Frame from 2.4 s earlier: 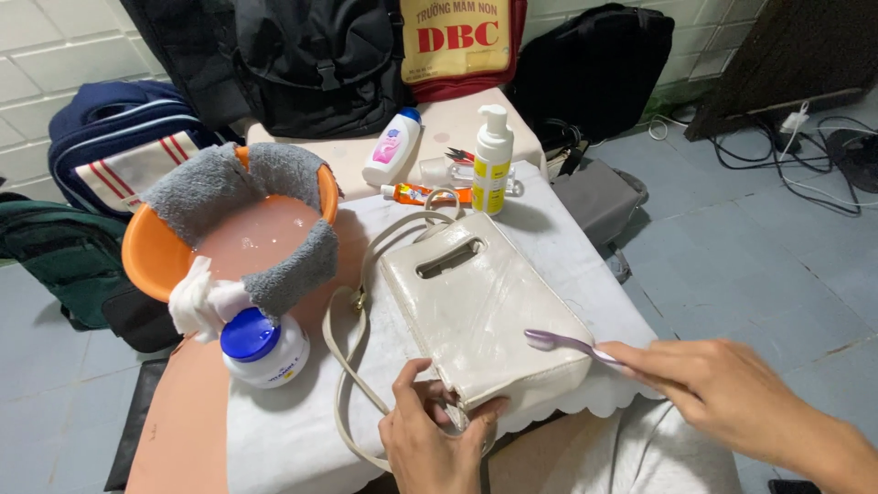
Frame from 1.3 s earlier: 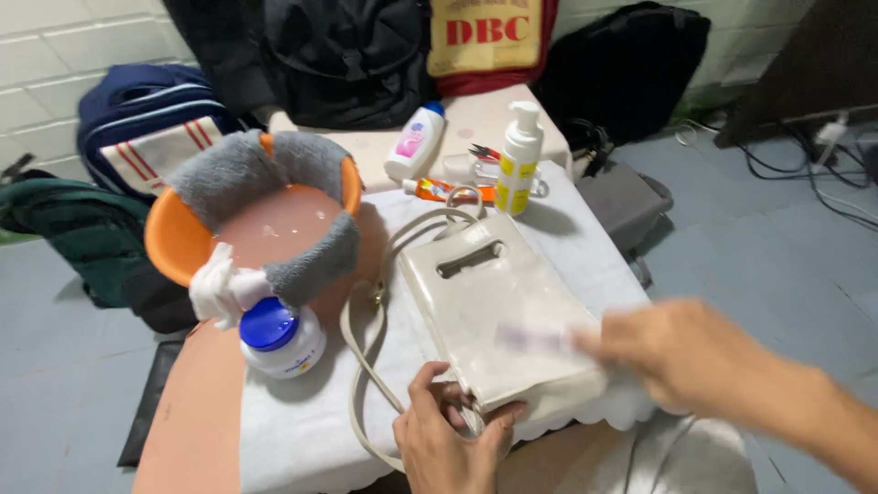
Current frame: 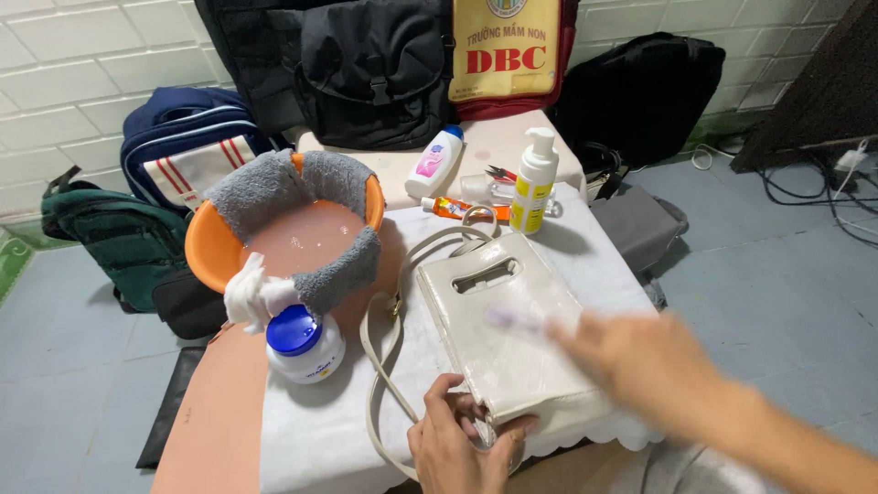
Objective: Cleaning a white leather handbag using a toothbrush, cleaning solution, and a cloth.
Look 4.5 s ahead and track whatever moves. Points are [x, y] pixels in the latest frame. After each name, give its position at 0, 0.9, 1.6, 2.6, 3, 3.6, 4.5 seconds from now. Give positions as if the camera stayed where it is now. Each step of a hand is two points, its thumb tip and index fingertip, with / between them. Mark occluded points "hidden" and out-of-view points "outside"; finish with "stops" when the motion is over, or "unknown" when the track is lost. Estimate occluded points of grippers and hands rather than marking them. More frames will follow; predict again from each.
purple and white toothbrush: [551, 331] [544, 346] [627, 310] [541, 383] [580, 303] [559, 305] [568, 288]
left hand: [536, 427]/[462, 378] [540, 420]/[469, 407] [535, 433]/[467, 418] [536, 427]/[467, 413] [539, 426]/[473, 417] stops
right hand: [575, 347]/[550, 321] [588, 351]/[543, 348] [651, 324]/[627, 304] [595, 397]/[540, 382] [609, 316]/[574, 294] [573, 322]/[547, 300] [593, 299]/[565, 281]

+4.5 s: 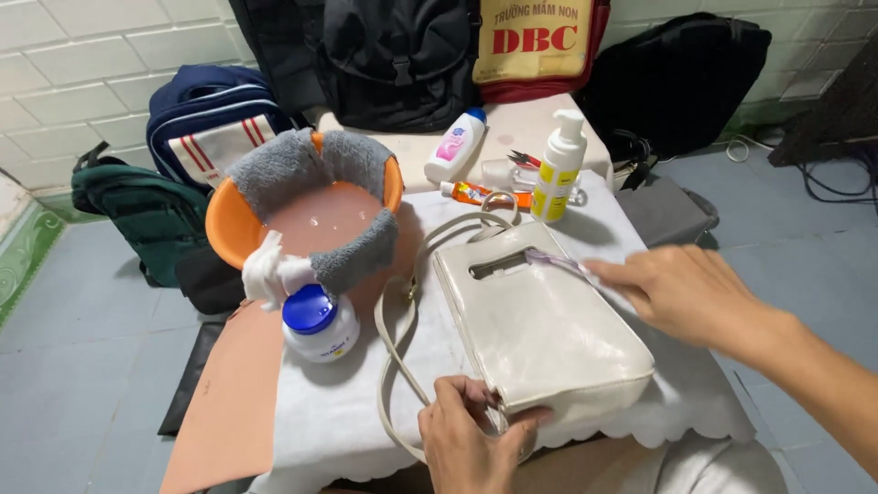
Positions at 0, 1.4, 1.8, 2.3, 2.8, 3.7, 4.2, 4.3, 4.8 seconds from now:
white leather handbag: [536, 321] [522, 312] [523, 313] [520, 313] [512, 315] [525, 314] [527, 315] [533, 314] [550, 322]
purple and white toothbrush: [590, 274] [515, 264] [543, 233] [536, 241] [491, 274] [566, 332] [524, 272] [527, 280] [553, 280]
left hand: [552, 416]/[488, 405] [547, 406]/[492, 394] [548, 404]/[497, 399] [551, 403]/[499, 397] [552, 402]/[497, 398] [549, 406]/[499, 402] [551, 408]/[501, 405] [544, 411]/[498, 403] [549, 412]/[506, 410]
right hand: [616, 287]/[588, 268] [523, 270]/[518, 266] [562, 261]/[556, 234] [561, 268]/[542, 252] [500, 290]/[491, 273] [620, 340]/[565, 328] [555, 284]/[521, 271] [562, 293]/[520, 278] [573, 284]/[551, 276]

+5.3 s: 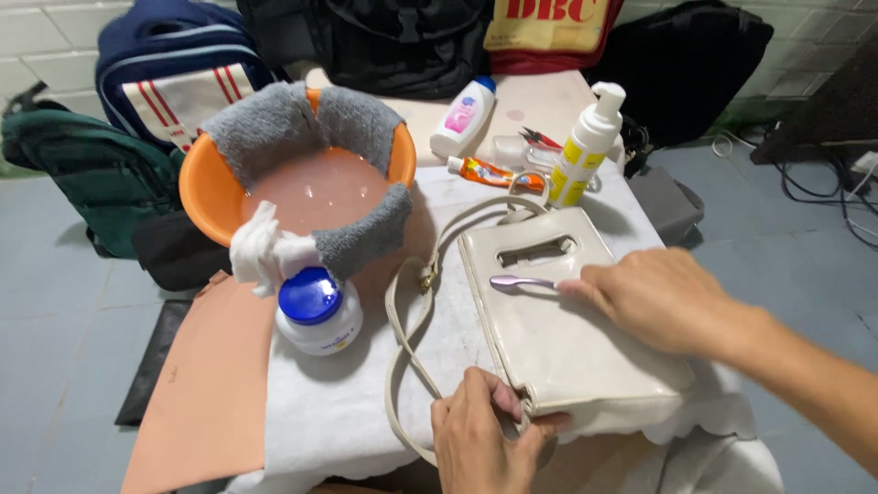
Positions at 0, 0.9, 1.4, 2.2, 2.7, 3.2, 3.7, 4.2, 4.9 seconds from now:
purple and white toothbrush: [558, 285] [569, 301] [599, 348] [584, 384] [620, 381] [589, 317] [613, 274] [607, 286] [658, 266]
right hand: [568, 287]/[601, 308] [574, 304]/[609, 318] [610, 348]/[657, 371] [595, 386]/[631, 402] [635, 373]/[699, 409] [598, 327]/[625, 336] [615, 283]/[654, 316] [612, 306]/[640, 321] [663, 265]/[710, 308]

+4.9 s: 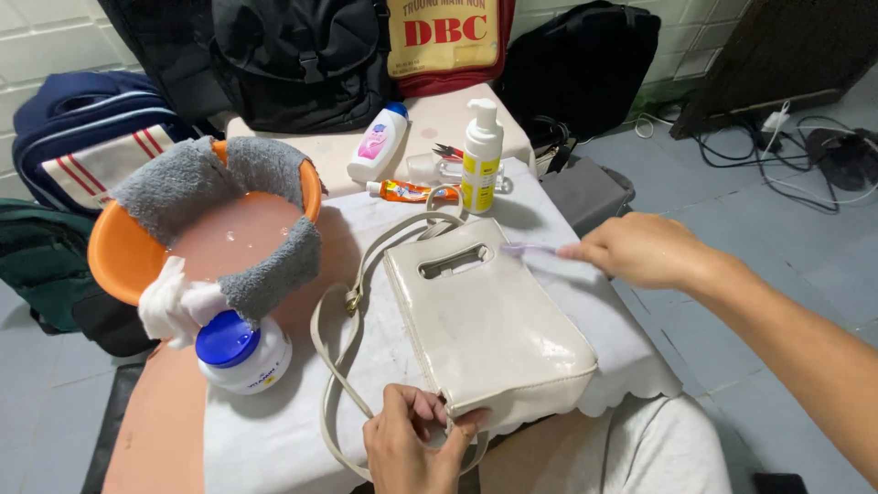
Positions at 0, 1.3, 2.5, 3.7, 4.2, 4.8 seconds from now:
purple and white toothbrush: [560, 251] [543, 251] [586, 279] [582, 329] [510, 364] [499, 307]
right hand: [563, 250]/[610, 282] [546, 252]/[588, 299] [597, 278]/[626, 308] [592, 323]/[627, 332] [514, 364]/[561, 381] [502, 303]/[544, 329]

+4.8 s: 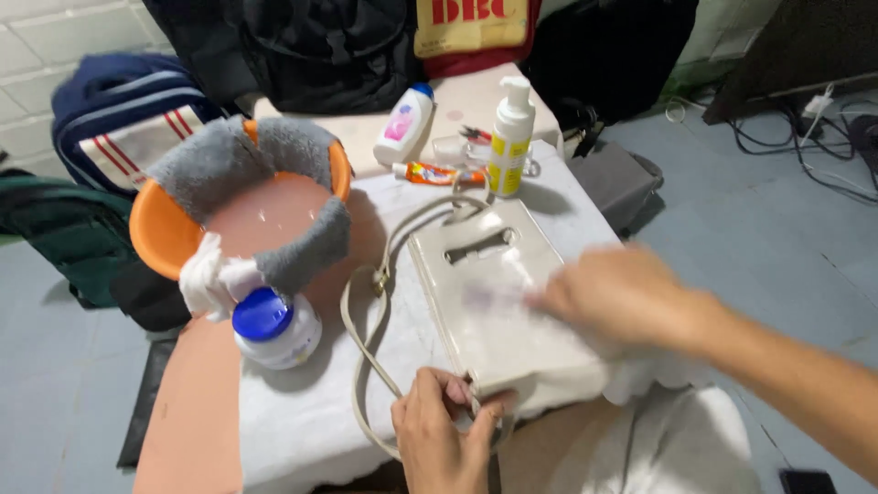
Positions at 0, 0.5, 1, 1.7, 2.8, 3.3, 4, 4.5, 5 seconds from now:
white leather handbag: [505, 305] [513, 302] [515, 299] [518, 304] [511, 303] [512, 301] [512, 299] [511, 310] [526, 289]
purple and white toothbrush: [530, 299] [568, 413] [529, 448] [711, 359] [621, 291] [588, 306] [540, 359] [556, 317] [569, 289]
left hand: [504, 400]/[469, 402] [508, 406]/[466, 393] [506, 404]/[460, 348] [497, 411]/[498, 384] [496, 407]/[491, 389] [496, 401]/[481, 399] [498, 407]/[477, 401] [496, 411]/[482, 403] [572, 375]/[579, 324]
right hand: [533, 296]/[576, 324] [592, 433]/[604, 471] [538, 487]/[531, 482] [753, 393]/[709, 368] [634, 295]/[664, 340] [595, 303]/[640, 344] [548, 361]/[600, 384] [555, 361]/[569, 345] [563, 360]/[540, 325]

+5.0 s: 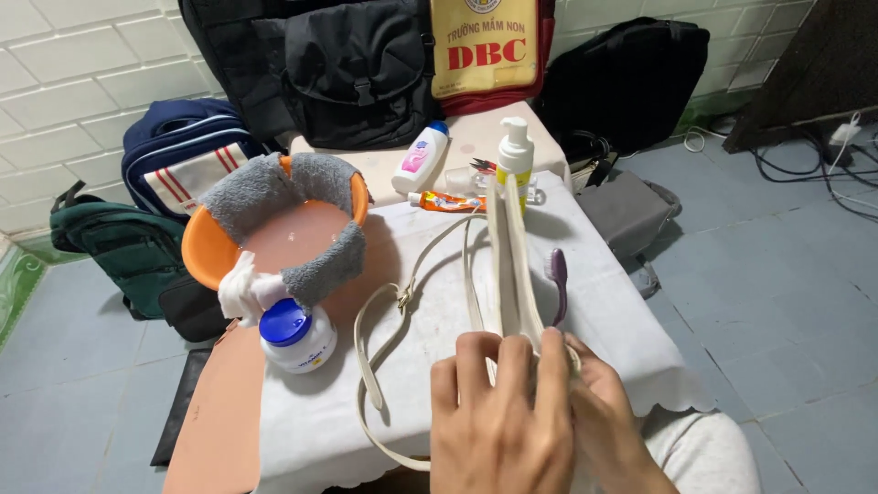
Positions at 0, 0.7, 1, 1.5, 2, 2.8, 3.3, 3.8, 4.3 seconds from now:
white leather handbag: [516, 302] [550, 301] [542, 298] [524, 299] [507, 300] [520, 297] [517, 295] [500, 292] [494, 302]
purple and white toothbrush: [561, 305] [614, 252] [620, 242] [595, 272] [561, 275] [576, 255] [526, 233] [509, 269] [514, 296]
left hand: [547, 377]/[553, 331] [589, 405]/[616, 356] [593, 408]/[608, 351] [575, 404]/[576, 349] [555, 403]/[556, 349] [559, 414]/[564, 359] [558, 401]/[568, 354] [560, 404]/[573, 364] [560, 403]/[568, 347]
right hand: [552, 369]/[535, 338] [635, 255]/[644, 256] [647, 241]/[654, 251] [619, 270]/[618, 276] [583, 285]/[627, 294] [602, 268]/[632, 270] [539, 242]/[557, 256] [514, 292]/[551, 310] [515, 315]/[580, 345]

